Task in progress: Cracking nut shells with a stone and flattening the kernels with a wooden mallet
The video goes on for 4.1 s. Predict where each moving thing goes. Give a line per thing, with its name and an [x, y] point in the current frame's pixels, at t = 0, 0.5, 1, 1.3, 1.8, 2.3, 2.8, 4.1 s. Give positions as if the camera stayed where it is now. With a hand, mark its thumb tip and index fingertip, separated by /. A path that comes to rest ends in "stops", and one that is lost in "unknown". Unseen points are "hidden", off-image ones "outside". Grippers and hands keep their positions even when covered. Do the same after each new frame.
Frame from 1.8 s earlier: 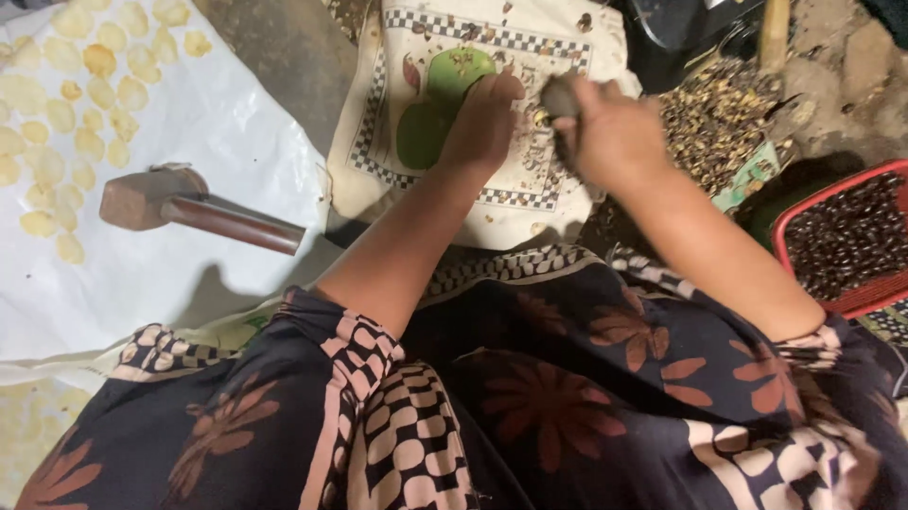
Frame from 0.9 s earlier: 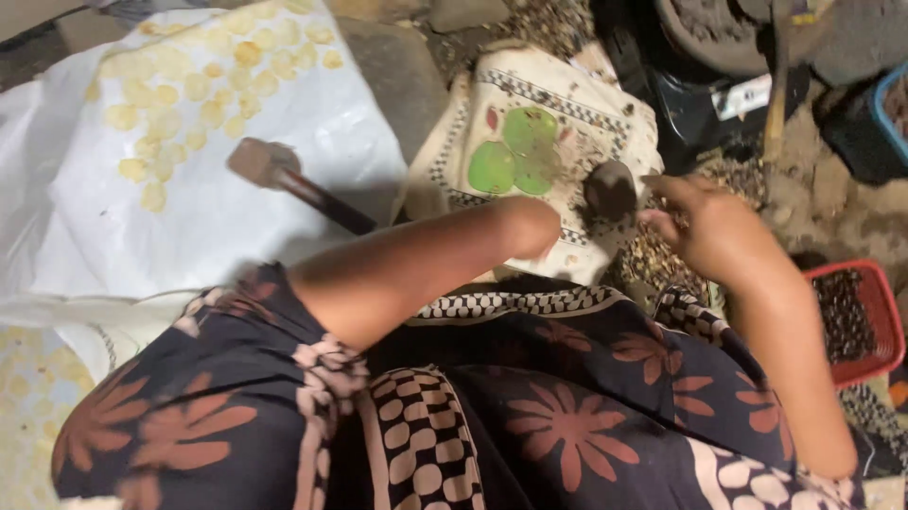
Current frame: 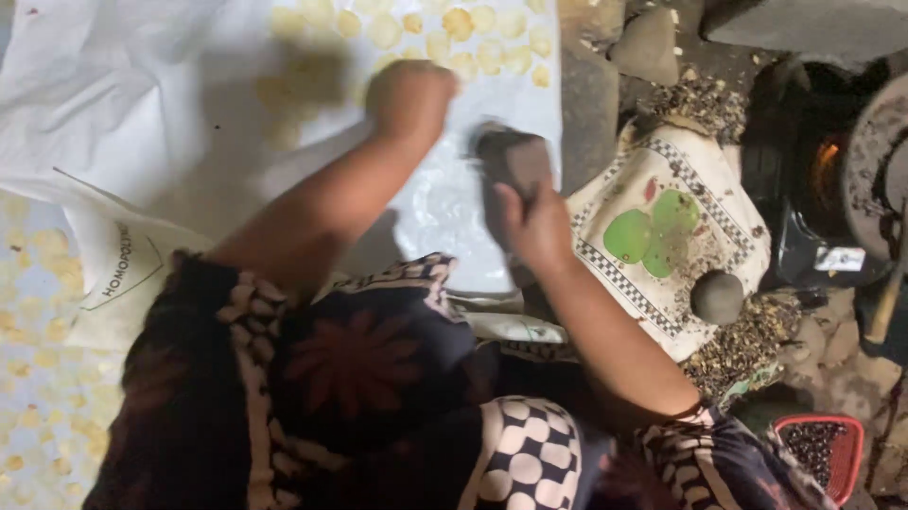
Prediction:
wooden-handled mallet: [519, 170] [630, 97] [610, 84] [604, 64] [496, 141] [610, 205] stops
wooden-handled metal ladle: [894, 276] [894, 276] [894, 276] [894, 276] [894, 276] outside [900, 269] outside
left hand: [435, 99]/[434, 94] [523, 93]/[524, 88] [468, 73]/[455, 8] [467, 71]/[455, 8] [461, 53]/outside [623, 204]/[682, 126] [721, 311]/[700, 308] [677, 300]/[670, 294]
right hand: [502, 190]/[527, 198] [604, 116]/[624, 95] [576, 104]/[604, 114] [575, 84]/[598, 85] [479, 170]/[505, 155] outside [900, 319]/outside outside

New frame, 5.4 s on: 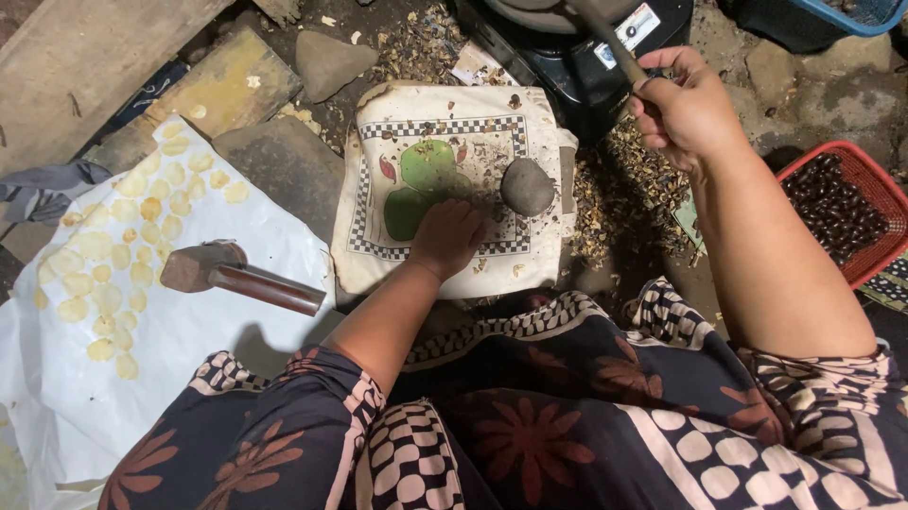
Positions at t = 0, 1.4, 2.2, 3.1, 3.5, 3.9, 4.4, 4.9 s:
round grey stone: [526, 186] [526, 186] [513, 167] [471, 180] [479, 175] [471, 152] [457, 163] [487, 122]
wooden-handled metal ladle: [610, 38] [607, 41] [573, 71] stops
left hand: [486, 225]/[477, 225] [446, 142]/[456, 135] [483, 192]/[468, 176] [437, 188]/[435, 175] [445, 184]/[440, 179] [420, 186]/[425, 171] [435, 189]/[423, 170] [412, 180]/[412, 173]
right hand: [640, 83]/[648, 64] [614, 51]/[629, 39] [488, 183]/[495, 152] [451, 192]/[443, 162] [456, 190]/[454, 160] [440, 168]/[442, 143] [434, 182]/[429, 154] [450, 135]/[455, 116]

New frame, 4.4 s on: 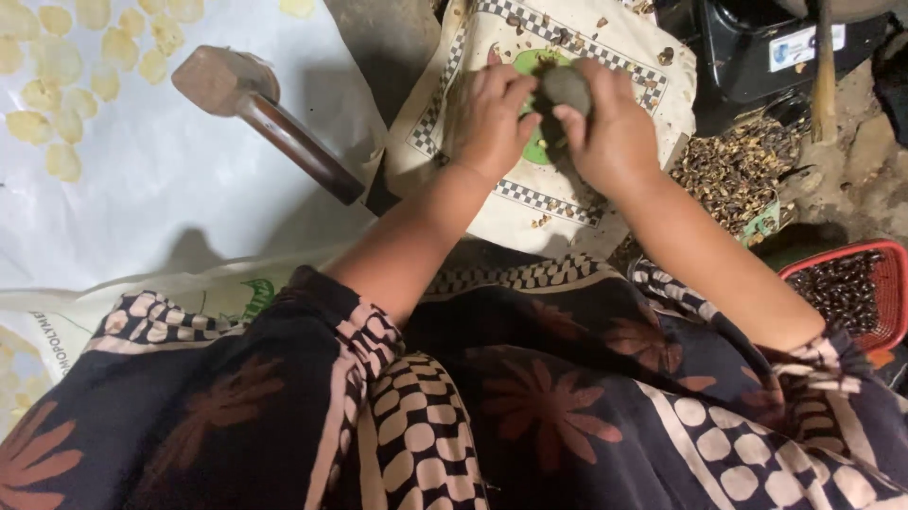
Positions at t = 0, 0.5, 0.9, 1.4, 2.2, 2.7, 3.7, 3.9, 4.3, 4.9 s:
round grey stone: [566, 92] [620, 59] [561, 83] [554, 88] [630, 124] stops
wooden-handled mallet: [254, 105] [254, 105] [254, 105] [254, 105] [254, 105] [254, 105] [254, 105] [254, 105] [274, 91] outside
left hand: [537, 113]/[538, 83] [515, 89]/[520, 81] [523, 104]/[523, 87] [526, 117]/[520, 96] [523, 87]/[527, 100] [503, 151]/[523, 158] outside outside [169, 77]/[174, 53] [194, 52]/[176, 48]
right hand: [564, 107]/[577, 71] [609, 59]/[628, 37] [550, 91]/[569, 50] [546, 96]/[562, 75] [578, 131]/[569, 146] [582, 75]/[587, 66] [430, 82]/[413, 70] [275, 183]/[300, 118] [267, 126]/[296, 87] [229, 18]/outside

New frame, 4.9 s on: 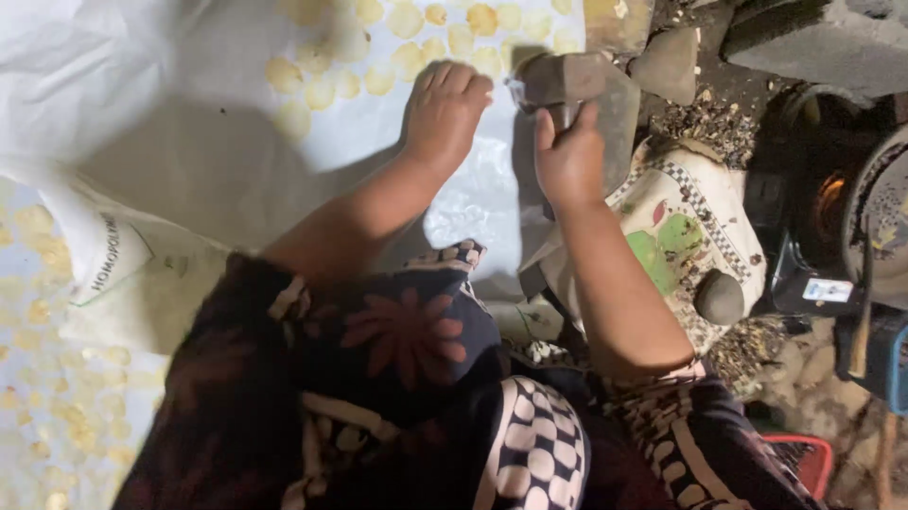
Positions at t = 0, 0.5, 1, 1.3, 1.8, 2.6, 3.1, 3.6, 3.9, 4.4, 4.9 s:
wooden-handled mallet: [562, 96] [552, 94] [521, 101] [553, 59] [588, 58] [494, 96] [452, 121] [456, 104] [516, 67] [407, 75] [409, 69]
left hand: [486, 113]/[484, 107] [489, 114]/[485, 106] [463, 121]/[450, 109] [439, 125]/[436, 115] [450, 126]/[448, 111] [428, 145]/[423, 135] [393, 142]/[375, 139] [377, 134]/[380, 114] [368, 122]/[365, 87] [328, 151]/[331, 133] [330, 152]/[333, 139]
right hand: [556, 119]/[576, 115] [542, 112]/[570, 117] [514, 123]/[540, 129] [528, 94]/[550, 101] [548, 102]/[555, 134] [488, 117]/[509, 133] [453, 151]/[484, 154] [449, 130]/[467, 142] [448, 111]/[460, 154] [400, 120]/[442, 126] [405, 123]/[438, 117]

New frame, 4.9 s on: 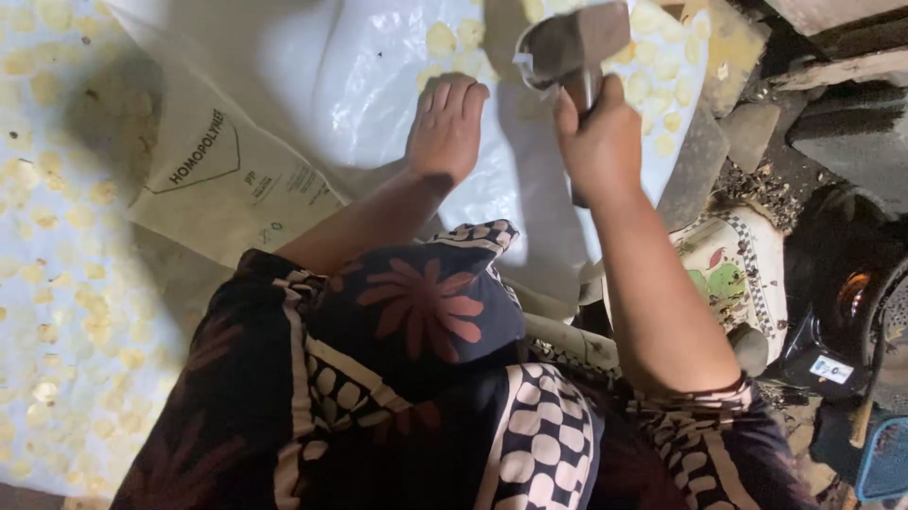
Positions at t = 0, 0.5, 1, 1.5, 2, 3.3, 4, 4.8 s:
wooden-handled mallet: [579, 60] [550, 91] [583, 186] [581, 195] stops
wooden-handled metal ladle: [870, 380] [870, 380] [870, 380] [901, 369] outside outside outside outside
left hand: [475, 113]/[483, 103] [490, 121]/[479, 61] [517, 83]/[506, 22] [697, 174]/[750, 96] [711, 361]/[685, 343] [724, 360]/[684, 363] [730, 364]/[687, 365] [723, 359]/[686, 365]
right hand: [558, 106]/[584, 110] [544, 121]/[570, 122] [566, 218]/[591, 215] [864, 386]/[872, 408] [891, 434]/outside [900, 454]/outside outside [905, 453]/outside

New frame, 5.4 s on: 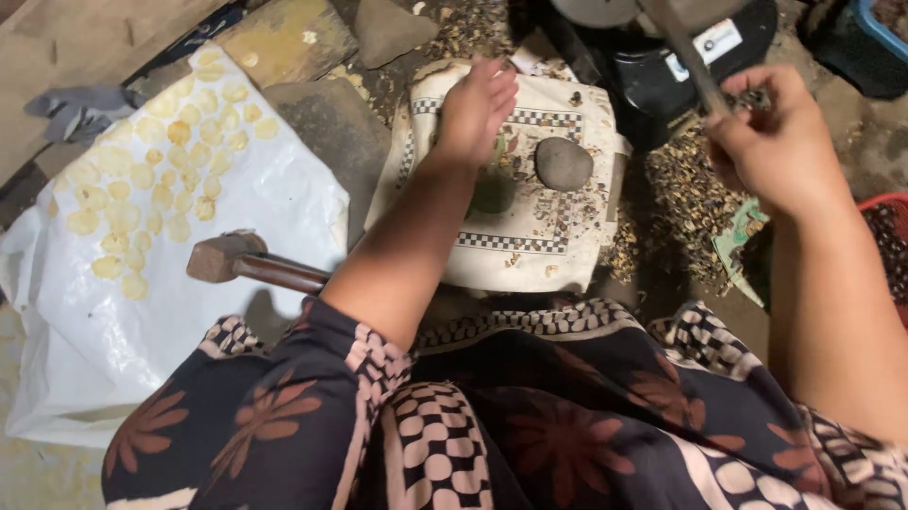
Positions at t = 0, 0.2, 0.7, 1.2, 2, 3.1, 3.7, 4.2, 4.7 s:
round grey stone: [563, 163] [563, 163] [563, 163] [563, 163] [564, 162] [527, 170] [515, 176] [499, 171] [520, 180]
wooden-handled metal ladle: [684, 50] [650, 71] [761, 39] [723, 44] [705, 80] stops
left hand: [477, 62]/[500, 70] [461, 52]/[499, 51] [511, 186]/[508, 177] [501, 188]/[502, 177] [508, 197]/[502, 185] [507, 193]/[495, 181] [482, 182]/[479, 177] [466, 187]/[473, 171] [490, 185]/[482, 175]
right hand: [711, 120]/[729, 92] [706, 149]/[716, 110] [767, 63]/[779, 36] [721, 72]/[739, 39] [542, 190]/[546, 148] [510, 188]/[517, 158] [498, 189]/[511, 171] [490, 181]/[497, 149] [503, 195]/[514, 168]

